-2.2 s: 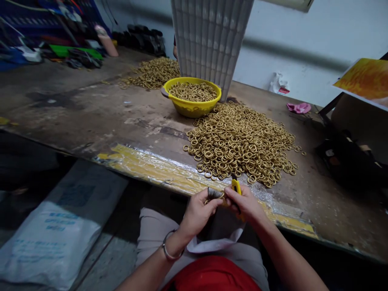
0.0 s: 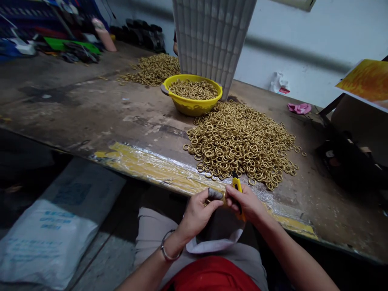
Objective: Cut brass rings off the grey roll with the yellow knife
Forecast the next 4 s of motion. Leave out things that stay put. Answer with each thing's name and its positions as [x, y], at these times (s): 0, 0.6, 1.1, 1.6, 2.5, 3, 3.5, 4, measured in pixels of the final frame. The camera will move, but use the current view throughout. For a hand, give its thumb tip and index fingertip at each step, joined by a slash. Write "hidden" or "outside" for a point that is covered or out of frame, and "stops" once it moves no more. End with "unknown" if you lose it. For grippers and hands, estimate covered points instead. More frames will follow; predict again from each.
yellow utility knife: [238, 192] [230, 204] [236, 195] [256, 185] [228, 205] [247, 186] [221, 176] [232, 191]
handful of brass rings: [221, 200] [217, 203] [220, 204] [208, 209] [216, 204] [212, 216] [198, 210] [214, 197]
left hand: [221, 200]/[222, 201] [222, 199]/[218, 203] [222, 207]/[218, 211] [220, 196]/[220, 196] [219, 200]/[216, 206] [218, 216]/[214, 221] [206, 195]/[208, 199] [212, 196]/[216, 194]
right hand: [226, 186]/[227, 199] [236, 208]/[230, 207] [248, 197]/[242, 196] [247, 185]/[248, 190] [234, 208]/[228, 206] [251, 192]/[244, 191] [231, 180]/[225, 179] [221, 190]/[225, 195]

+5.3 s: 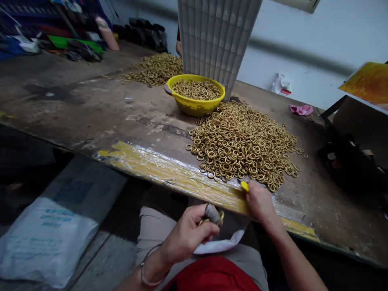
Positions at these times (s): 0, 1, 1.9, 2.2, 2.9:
yellow utility knife: [245, 186] [234, 192] [237, 182] [230, 192] [278, 237]
left hand: [218, 222]/[213, 226] [221, 197]/[221, 200] unknown
right hand: [249, 195]/[244, 194] [225, 193]/[227, 200] [243, 188]/[239, 187] [237, 191]/[234, 191] [273, 224]/[268, 215]

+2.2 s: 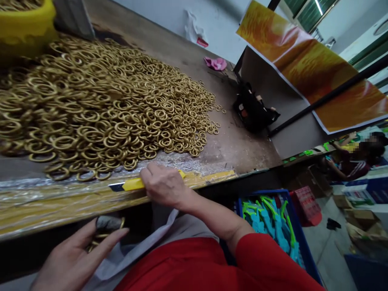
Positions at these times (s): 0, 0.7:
yellow utility knife: [136, 184] [201, 200]
right hand: [147, 178]/[145, 179] [193, 192]/[188, 186]

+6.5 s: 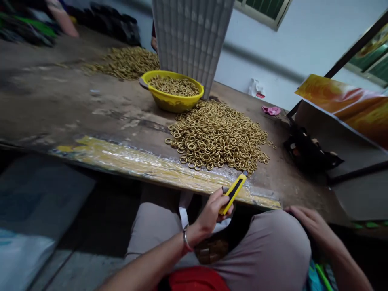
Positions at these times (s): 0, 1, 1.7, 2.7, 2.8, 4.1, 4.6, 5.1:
yellow utility knife: [233, 195] [237, 163] [218, 153] [224, 157] [224, 158] [225, 165] [223, 174] [223, 174]
handful of brass rings: hidden hidden [202, 165] [211, 168] [212, 169] [213, 185] [211, 175] [212, 177]
left hand: [231, 194]/[229, 200] [212, 168]/[208, 170] [199, 164]/[197, 171] [209, 164]/[209, 168] [212, 166]/[211, 168] [210, 183]/[208, 187] [213, 175]/[212, 180] [214, 182]/[213, 182]

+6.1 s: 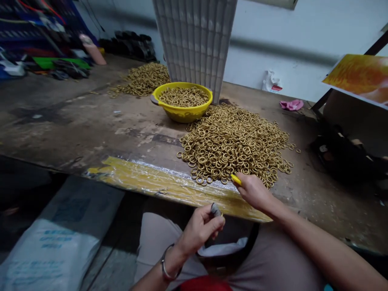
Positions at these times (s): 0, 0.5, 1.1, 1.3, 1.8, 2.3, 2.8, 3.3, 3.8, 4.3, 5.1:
yellow utility knife: [236, 179] [214, 177] [225, 167] [244, 170] [233, 186] [232, 186] [224, 198] [221, 175] [217, 179] [232, 181] [222, 193]
handful of brass rings: hidden hidden hidden hidden [216, 190] [212, 193] [215, 196] [216, 219] [215, 205] [214, 190] [210, 189]
white sack: [223, 247] [223, 247] [214, 250] [227, 259] [213, 256] stops
left hand: [225, 221]/[219, 225] [210, 241]/[208, 232] [221, 244]/[217, 242] [222, 279]/[221, 270] [224, 195]/[219, 190] [215, 199]/[216, 197] [215, 198]/[214, 203] [216, 223]/[211, 224] [222, 214]/[215, 220] [212, 190]/[213, 189] [212, 193]/[209, 201]
right hand: [238, 184]/[237, 187] [220, 177]/[216, 176] [221, 173]/[223, 176] [229, 172]/[233, 175] [218, 190]/[223, 193] [222, 195]/[227, 200] [230, 195]/[229, 196] [221, 178]/[224, 177] [224, 179]/[221, 180] [216, 188]/[219, 190] [229, 193]/[224, 194]

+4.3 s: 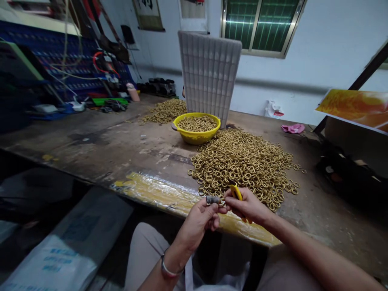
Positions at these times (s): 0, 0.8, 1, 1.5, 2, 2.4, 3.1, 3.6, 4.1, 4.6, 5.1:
yellow utility knife: [238, 195] [229, 209] [228, 208] [234, 181] [238, 177] [239, 190] [228, 203] [240, 188] [234, 199] [238, 193] [225, 205]
handful of brass rings: [221, 203] [218, 203] [218, 203] [221, 220] [222, 206] [222, 195] [216, 201] [223, 214] [219, 202] [220, 201] [216, 203]
left hand: [219, 202]/[220, 204] [219, 207]/[217, 215] [219, 207]/[217, 213] [224, 224]/[220, 234] [220, 208]/[217, 213] [222, 195]/[222, 197] [217, 200]/[215, 204] [220, 212]/[219, 216] [218, 200]/[220, 205] [220, 207]/[222, 205] [217, 201]/[216, 203]
right hand: [223, 199]/[226, 204] [236, 209]/[231, 210] [234, 208]/[231, 210] [236, 183]/[237, 183] [231, 180]/[230, 184] [227, 194]/[229, 200] [235, 201]/[229, 203] [245, 192]/[242, 194] [225, 202]/[223, 205] [223, 201]/[223, 203] [231, 203]/[228, 205]

